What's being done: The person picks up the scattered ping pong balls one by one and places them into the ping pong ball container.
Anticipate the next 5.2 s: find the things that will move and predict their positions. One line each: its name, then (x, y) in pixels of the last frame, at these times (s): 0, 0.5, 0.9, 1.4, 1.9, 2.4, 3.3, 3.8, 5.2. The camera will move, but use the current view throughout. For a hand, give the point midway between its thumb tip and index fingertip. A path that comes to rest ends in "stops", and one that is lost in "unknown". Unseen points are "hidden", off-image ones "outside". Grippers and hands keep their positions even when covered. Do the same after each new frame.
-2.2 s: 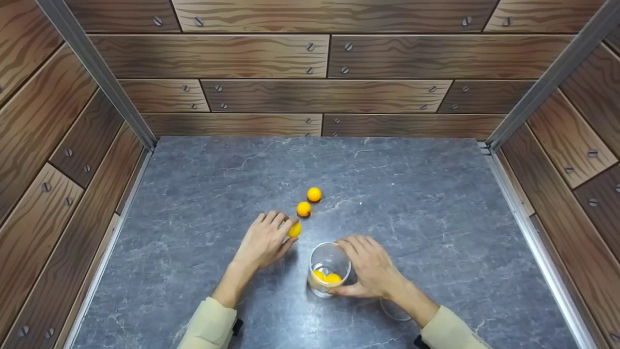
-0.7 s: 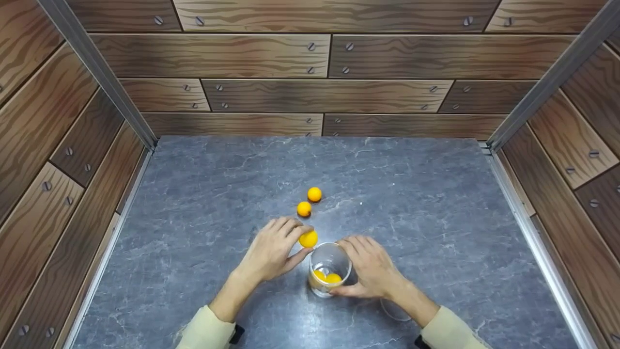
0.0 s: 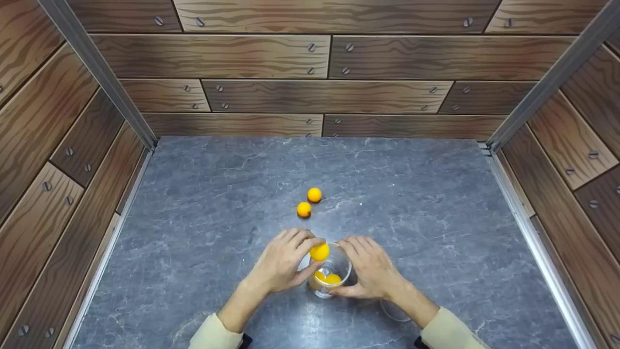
orange ping pong ball: (320, 251) (325, 257) (327, 260) (333, 272) stops
left hand: (332, 253) (338, 260) (340, 262) (340, 261) (338, 259) (332, 252) (318, 236) (314, 226) (314, 217)

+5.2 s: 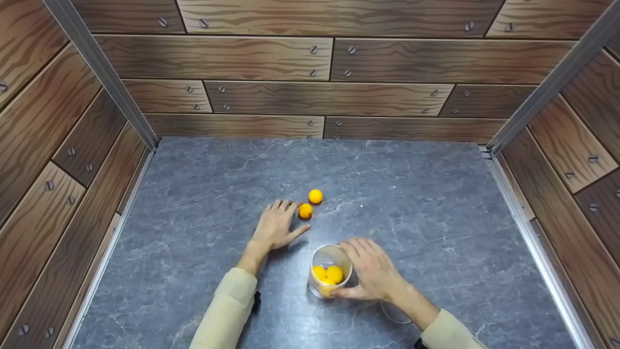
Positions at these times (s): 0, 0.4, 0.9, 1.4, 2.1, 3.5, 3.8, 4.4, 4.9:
orange ping pong ball: (305, 210) (305, 210) (308, 213) (307, 214) (304, 216) (296, 217) (295, 219) (297, 221) (308, 226)
left hand: (314, 218) (319, 217) (321, 216) (322, 217) (319, 217) (312, 218) (311, 221) (313, 224) (325, 229)

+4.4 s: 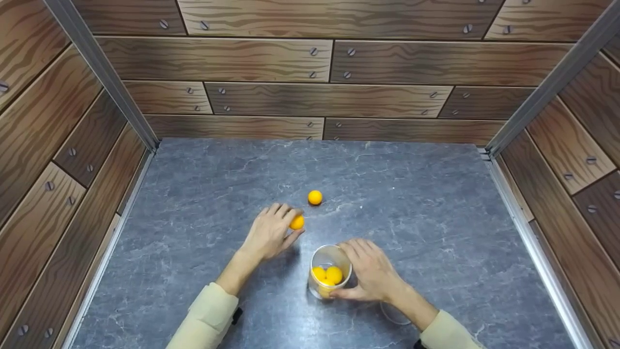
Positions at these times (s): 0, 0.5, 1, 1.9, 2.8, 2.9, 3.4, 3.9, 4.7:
orange ping pong ball: (296, 222) (308, 227) (316, 232) (322, 252) (327, 260) (327, 260) (328, 261) stops
left hand: (313, 225) (324, 229) (332, 236) (339, 255) (342, 263) (342, 263) (345, 264) (344, 262) (336, 246)

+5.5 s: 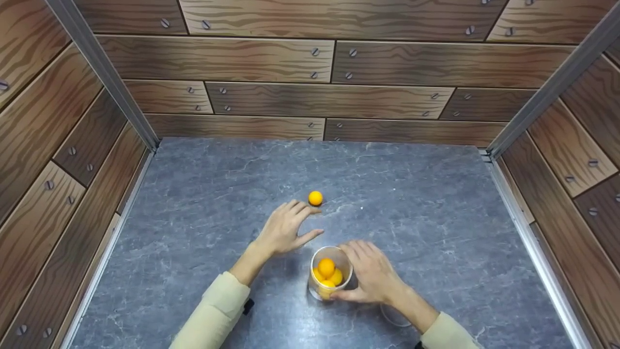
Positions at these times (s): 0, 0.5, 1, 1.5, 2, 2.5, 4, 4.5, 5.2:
left hand: (330, 225) (325, 217) (322, 211) (323, 207) (328, 205) (328, 204) (328, 206) (326, 207) (322, 212)

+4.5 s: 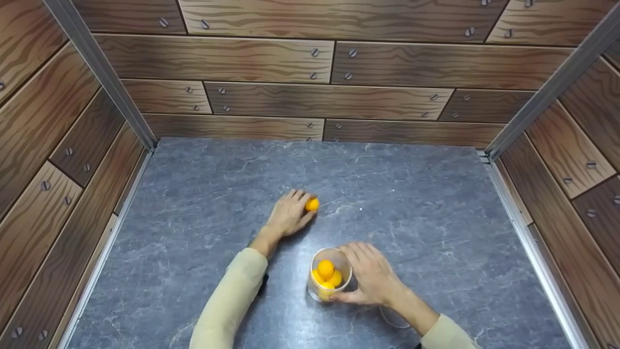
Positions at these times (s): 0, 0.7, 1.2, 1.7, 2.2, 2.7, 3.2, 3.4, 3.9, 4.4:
orange ping pong ball: (312, 205) (309, 208) (311, 211) (314, 219) (317, 228) (323, 242) (326, 257) (329, 262) (329, 280) (329, 280)
left hand: (325, 208) (321, 212) (323, 216) (328, 222) (332, 232) (336, 245) (339, 261) (341, 266) stops

